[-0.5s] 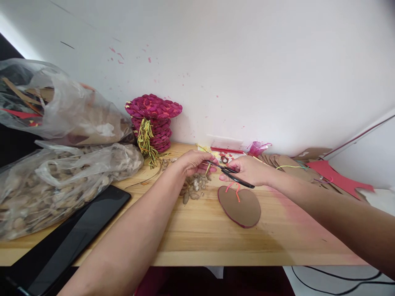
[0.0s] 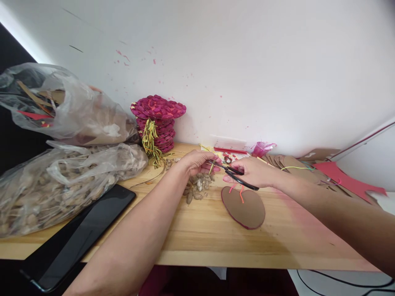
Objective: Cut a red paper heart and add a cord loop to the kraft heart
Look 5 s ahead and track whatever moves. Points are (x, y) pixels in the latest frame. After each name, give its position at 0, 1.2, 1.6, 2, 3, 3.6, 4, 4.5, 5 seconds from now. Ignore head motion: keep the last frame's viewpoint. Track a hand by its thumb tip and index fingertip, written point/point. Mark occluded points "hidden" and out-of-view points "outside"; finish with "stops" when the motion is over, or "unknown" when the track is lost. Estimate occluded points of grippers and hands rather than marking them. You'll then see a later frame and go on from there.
black-handled scissors: (235, 175) (266, 176) (294, 187) stops
yellow cord bundle: (209, 155) (207, 154) (212, 152) (214, 153) (205, 146) (198, 145) (196, 147) (193, 145) (192, 146)
short yellow cord piece: (212, 167) (204, 148) (203, 143) (202, 142) (162, 132) hidden hidden hidden hidden
left hand: (221, 159)/(219, 161) (208, 146)/(206, 147) (203, 142)/(204, 144) (203, 140)/(204, 142) (144, 122)/(147, 120) (181, 136)/(181, 140) (176, 145)/(173, 145) (183, 149)/(185, 145) (183, 153)/(186, 150)
right hand: (222, 180)/(238, 179) (258, 176)/(279, 180) (285, 184)/(309, 196) (260, 162)/(257, 161) (204, 134)/(202, 139) (202, 134)/(198, 138) (196, 135)/(196, 138) (199, 139)/(197, 139) (198, 151)/(194, 149)

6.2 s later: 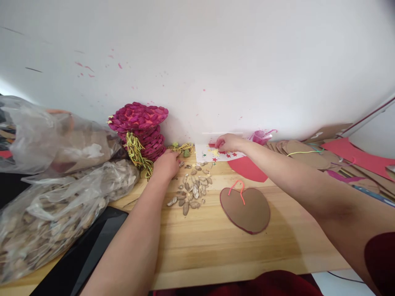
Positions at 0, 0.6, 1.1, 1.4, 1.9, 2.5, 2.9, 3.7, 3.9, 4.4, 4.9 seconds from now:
right hand: (221, 153)/(215, 149) (219, 151)/(218, 152) (204, 149)/(202, 150) (196, 152)/(195, 151) (197, 152)/(196, 151) (212, 150)/(213, 150) (213, 150)/(212, 148) (199, 164)/(195, 165) (199, 163)/(195, 163) (205, 151)/(202, 151) (215, 150)/(216, 146)

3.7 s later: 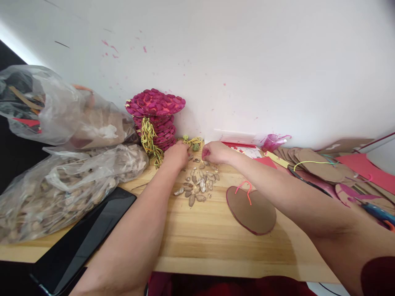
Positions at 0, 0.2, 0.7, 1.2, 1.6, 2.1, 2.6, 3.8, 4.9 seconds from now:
short yellow cord piece: hidden hidden hidden hidden hidden hidden (211, 163) (243, 162) (255, 174)
left hand: (187, 154)/(189, 152) (187, 153)/(189, 151) (187, 153)/(189, 151) (187, 153)/(189, 151) (188, 150)/(188, 148) (191, 134)/(188, 139) (216, 133)/(222, 144) (256, 135)/(250, 142) (261, 173)/(257, 172)
right hand: (208, 160)/(203, 159) (208, 159)/(204, 158) (215, 148)/(212, 147) (225, 148)/(226, 144) (231, 148)/(235, 151) (233, 171)/(229, 171) (230, 169)/(224, 158) (245, 169)/(243, 180) (259, 171)/(255, 180)

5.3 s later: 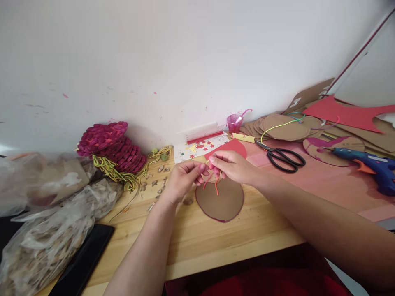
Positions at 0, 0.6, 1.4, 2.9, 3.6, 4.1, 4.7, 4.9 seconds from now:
short yellow cord piece: (207, 167) (176, 151) (161, 147) (147, 145) stops
left hand: (206, 164)/(207, 168) (175, 149)/(181, 151) (160, 146)/(167, 149) (146, 144)/(153, 148) stops
right hand: (208, 160)/(212, 170) (181, 206)/(182, 212) (172, 181)/(168, 173) (189, 159)/(189, 157) (186, 149)/(186, 148) (174, 170)/(173, 170) (177, 165)/(175, 166) (173, 173)/(172, 170)

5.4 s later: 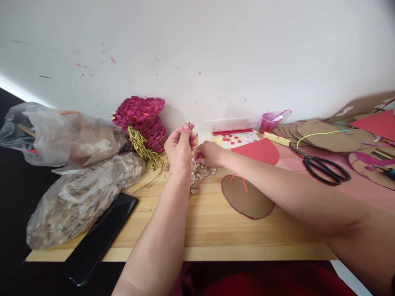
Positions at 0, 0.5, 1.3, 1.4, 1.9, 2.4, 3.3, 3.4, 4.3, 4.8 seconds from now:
short yellow cord piece: (188, 124) (189, 124) (190, 124) (189, 124) (190, 125) (189, 125) (188, 124) (188, 124) (196, 126) (217, 143)
left hand: (190, 122)/(193, 130) (191, 123)/(193, 129) (191, 122)/(194, 127) (191, 122)/(194, 128) (191, 122)/(195, 127) (191, 123)/(193, 128) (189, 123)/(192, 128) (190, 123)/(192, 129) (197, 125)/(198, 131) (218, 134)/(218, 138)
right hand: (200, 160)/(197, 161) (204, 157)/(202, 156) (202, 156)/(201, 155) (202, 156)/(200, 156) (202, 156)/(200, 156) (212, 138)/(210, 140) (196, 158)/(193, 157) (197, 158)/(194, 158) (205, 160)/(197, 162) (223, 148)/(226, 152)

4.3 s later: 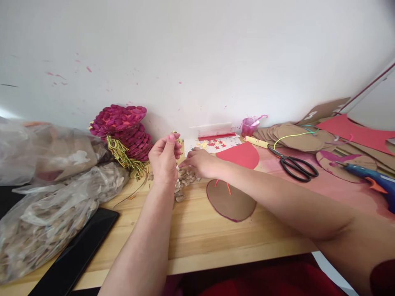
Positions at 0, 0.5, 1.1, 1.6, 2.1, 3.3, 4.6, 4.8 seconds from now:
short yellow cord piece: (176, 134) (200, 149) (224, 163) (227, 162) (227, 149) (215, 165) (216, 161) (216, 162)
left hand: (177, 133)/(179, 139) (198, 141)/(199, 145) (228, 162)/(227, 170) (230, 164)/(227, 167) (219, 155)/(216, 157) (214, 155)/(214, 155) (216, 152)/(212, 153) (216, 153)/(213, 153)
right hand: (190, 166)/(183, 168) (206, 153)/(210, 157) (224, 163)/(224, 170) (228, 156)/(229, 163) (241, 138)/(243, 145) (218, 168)/(218, 173) (220, 169)/(223, 166) (218, 170)/(221, 169)

